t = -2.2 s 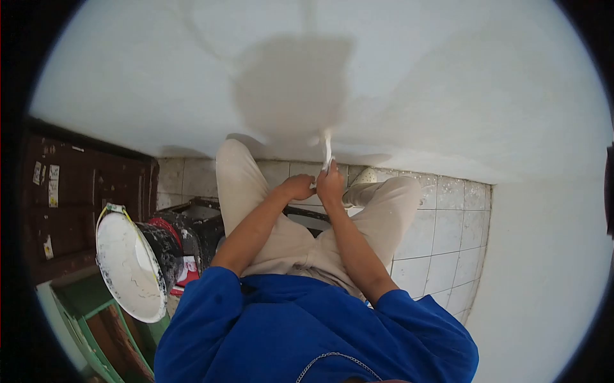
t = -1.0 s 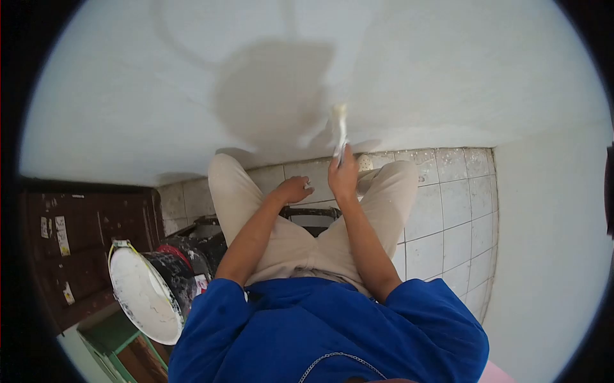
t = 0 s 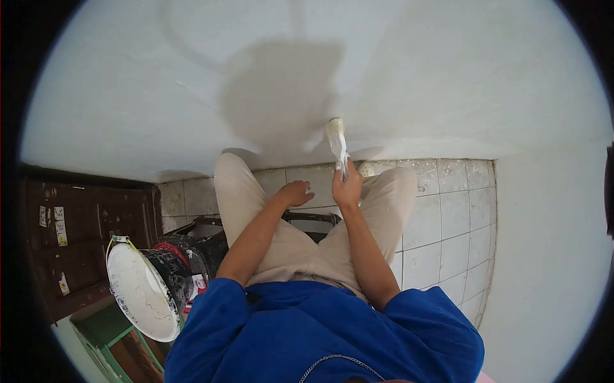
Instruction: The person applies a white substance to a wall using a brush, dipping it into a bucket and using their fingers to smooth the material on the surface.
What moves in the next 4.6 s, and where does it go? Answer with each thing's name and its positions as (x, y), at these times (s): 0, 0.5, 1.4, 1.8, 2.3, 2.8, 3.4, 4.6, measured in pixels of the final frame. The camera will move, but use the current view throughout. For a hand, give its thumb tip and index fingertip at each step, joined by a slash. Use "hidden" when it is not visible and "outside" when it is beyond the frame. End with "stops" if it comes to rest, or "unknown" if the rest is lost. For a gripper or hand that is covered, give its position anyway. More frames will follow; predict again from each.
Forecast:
white paint brush: (339, 146) (349, 143) (344, 133) (337, 137) (335, 130) (323, 140) (322, 147) (323, 142)
left hand: (314, 197)/(307, 190) (314, 194)/(307, 187) (313, 191)/(306, 184) (312, 190)/(306, 183) (311, 192)/(305, 184) (301, 159)/(297, 159) (291, 153)/(280, 130) (295, 159)/(284, 134)
right hand: (339, 165)/(341, 157) (346, 167)/(350, 157) (336, 155)/(339, 149) (331, 158)/(334, 152) (326, 155)/(330, 148) (322, 159)/(325, 154) stops

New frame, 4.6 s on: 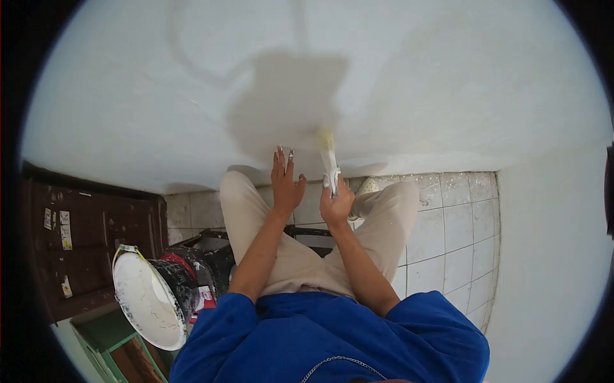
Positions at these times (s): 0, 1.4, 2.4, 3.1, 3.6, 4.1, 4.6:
white paint brush: (330, 160) (327, 167) (316, 184) (332, 178) (348, 148) (376, 140) (342, 152)
right hand: (328, 179)/(330, 171) (321, 184)/(324, 175) (321, 186)/(318, 190) (336, 181)/(335, 187) (352, 162)/(344, 171) (380, 160)/(365, 166) (345, 167)/(335, 173)

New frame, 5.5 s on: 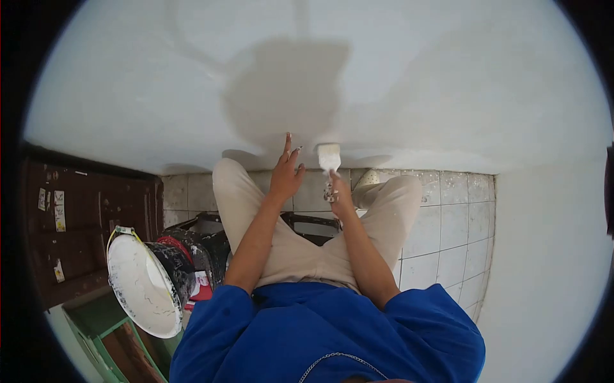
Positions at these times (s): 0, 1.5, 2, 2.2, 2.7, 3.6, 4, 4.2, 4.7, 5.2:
white paint brush: (330, 163) (158, 288) (142, 295) (145, 276) (148, 277) (183, 203) (310, 164) (316, 165) (318, 161) (314, 160)
left hand: (301, 167)/(298, 150) (150, 314)/(148, 313) (150, 313)/(148, 313) (150, 313)/(148, 313) (149, 311)/(148, 312) (160, 293)/(156, 292) (283, 173)/(279, 172) (289, 167)/(285, 170) (305, 178)/(299, 178) (302, 177)/(296, 176)
right hand: (331, 170)/(326, 176) (151, 277)/(151, 276) (139, 287)/(136, 282) (151, 272)/(144, 265) (162, 283)/(159, 276) (204, 219)/(202, 222) (311, 178)/(306, 177) (320, 176)/(315, 177) (319, 172)/(315, 174) (316, 173)/(312, 176)

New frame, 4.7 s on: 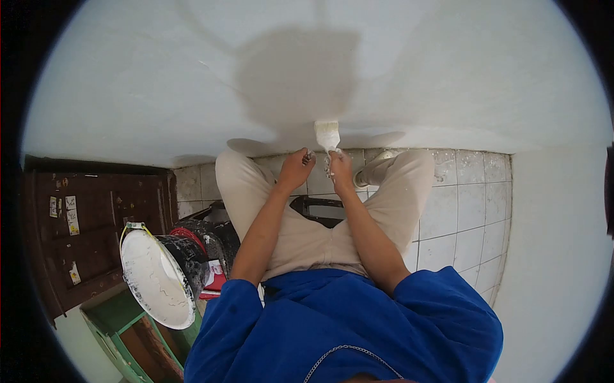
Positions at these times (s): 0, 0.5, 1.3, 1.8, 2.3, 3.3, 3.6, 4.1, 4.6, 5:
white paint brush: (328, 141) (324, 140) (328, 142) (328, 139) (323, 147) (324, 128) (322, 135) (323, 134) (328, 134) (323, 131)

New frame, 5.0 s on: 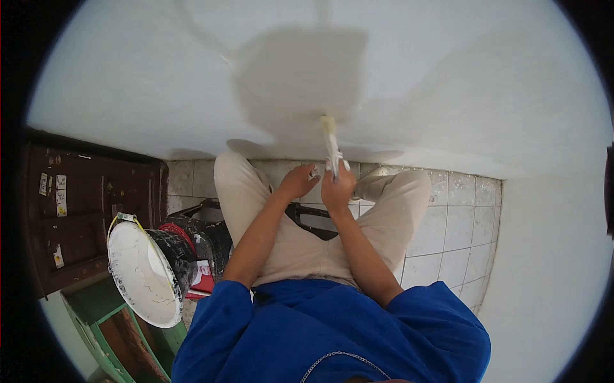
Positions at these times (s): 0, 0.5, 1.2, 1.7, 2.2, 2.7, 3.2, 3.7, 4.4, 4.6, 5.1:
white paint brush: (331, 144) (327, 152) (328, 150) (326, 153) (329, 143) (339, 141) (345, 136) (340, 148) (336, 136) (336, 144) (343, 132)
right hand: (330, 164)/(334, 159) (328, 170)/(332, 162) (330, 166)/(332, 161) (329, 169)/(332, 166) (332, 165)/(334, 155) (338, 161)/(338, 158) (341, 158)/(346, 149) (342, 167)/(344, 163) (335, 161)/(340, 149) (331, 169)/(338, 155) (338, 158)/(340, 149)

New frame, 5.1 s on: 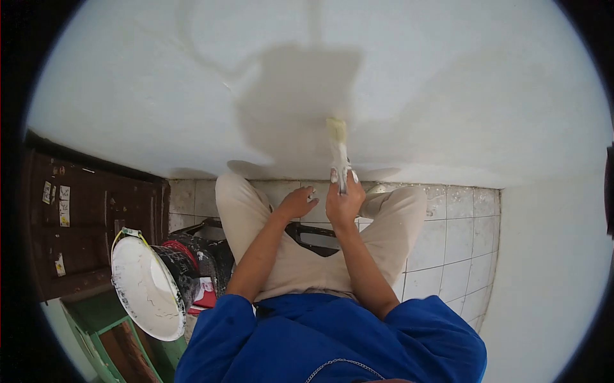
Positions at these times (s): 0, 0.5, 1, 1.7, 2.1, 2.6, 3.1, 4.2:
white paint brush: (340, 153) (325, 160) (322, 170) (323, 169) (327, 172) (349, 164) stops
right hand: (335, 178)/(337, 169) (325, 183)/(329, 172) (322, 188)/(324, 181) (325, 184)/(328, 179) (328, 186)/(331, 181) (347, 184)/(348, 179) (347, 185)/(349, 178) (342, 183)/(346, 177)

